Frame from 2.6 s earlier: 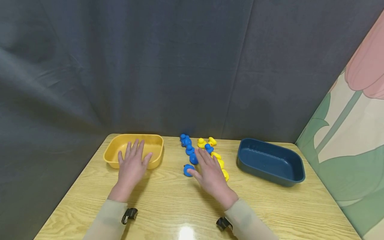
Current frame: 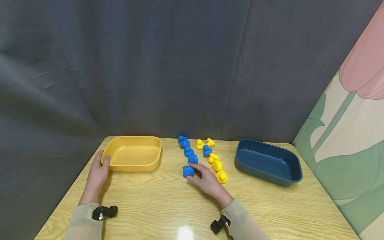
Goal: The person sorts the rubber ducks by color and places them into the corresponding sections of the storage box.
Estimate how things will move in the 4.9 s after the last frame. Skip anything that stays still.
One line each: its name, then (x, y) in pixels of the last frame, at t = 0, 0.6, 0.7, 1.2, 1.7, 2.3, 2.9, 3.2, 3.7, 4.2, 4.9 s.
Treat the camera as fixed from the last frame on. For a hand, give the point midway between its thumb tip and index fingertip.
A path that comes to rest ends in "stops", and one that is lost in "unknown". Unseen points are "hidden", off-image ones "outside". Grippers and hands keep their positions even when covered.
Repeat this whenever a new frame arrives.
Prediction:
yellow plastic tray: (132, 153) (138, 154) (139, 154) (145, 155) (150, 157) stops
blue rubber duck: (188, 172) (188, 172) (188, 172) (188, 172) (189, 170) (188, 160) (174, 155) (168, 156) stops
left hand: (108, 153) (116, 151) (118, 151) (124, 152) (127, 154) (127, 153) unknown
right hand: (192, 170) (192, 170) (192, 170) (193, 171) (196, 170) (196, 161) (183, 155) (177, 156) (173, 158) (178, 155) (194, 152)

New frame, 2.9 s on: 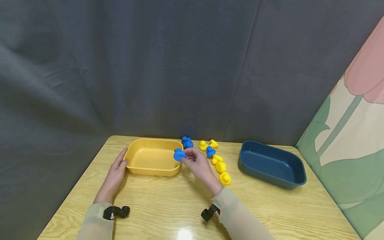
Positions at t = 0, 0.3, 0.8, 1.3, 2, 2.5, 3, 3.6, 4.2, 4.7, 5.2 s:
blue rubber duck: (179, 155) (173, 156) stops
blue rubber duck: (197, 160) (197, 160) (197, 160) (197, 160) (197, 160) (197, 160) (196, 160) (195, 161) (193, 162) (189, 159) (181, 157)
right hand: (187, 156) (181, 156) (177, 158) (182, 155) (197, 153) (200, 158) (201, 159) (202, 160) (200, 160) (196, 156) (188, 155)

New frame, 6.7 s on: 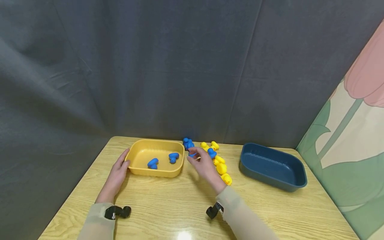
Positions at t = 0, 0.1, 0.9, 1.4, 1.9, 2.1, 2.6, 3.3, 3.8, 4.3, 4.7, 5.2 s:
blue rubber duck: (193, 155) (193, 155) (193, 155) (194, 154) (192, 157) (191, 157) (192, 157) (189, 153) (179, 156) (173, 158) (163, 168) (163, 168)
right hand: (192, 154) (195, 153) (196, 151) (196, 152) (195, 157) (195, 158) (195, 158) (193, 153) (182, 155) (177, 158) (184, 151) (194, 146)

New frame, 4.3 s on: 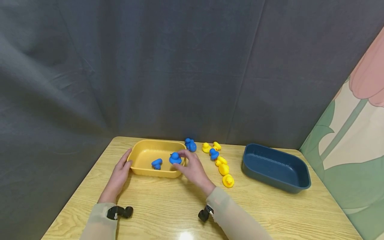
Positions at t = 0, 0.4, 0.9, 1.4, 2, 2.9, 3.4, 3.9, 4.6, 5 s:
blue rubber duck: (175, 159) (165, 168) stops
blue rubber duck: (192, 147) (192, 147) (192, 147) (192, 147) (192, 147) (191, 149) (190, 152) (193, 151) (189, 149) (183, 152)
right hand: (179, 158) (186, 151) (196, 146) (196, 147) (195, 146) (194, 149) (195, 151) (198, 151) (195, 149) (188, 153)

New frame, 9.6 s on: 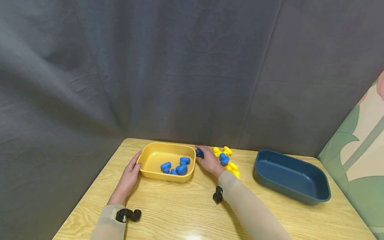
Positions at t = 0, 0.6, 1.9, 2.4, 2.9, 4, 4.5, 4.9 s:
blue rubber duck: (199, 153) (201, 157) (192, 154) (182, 157) (174, 162) (171, 155) stops
right hand: (200, 152) (202, 158) (194, 154) (184, 157) (182, 157) (201, 151) (217, 149) (224, 151)

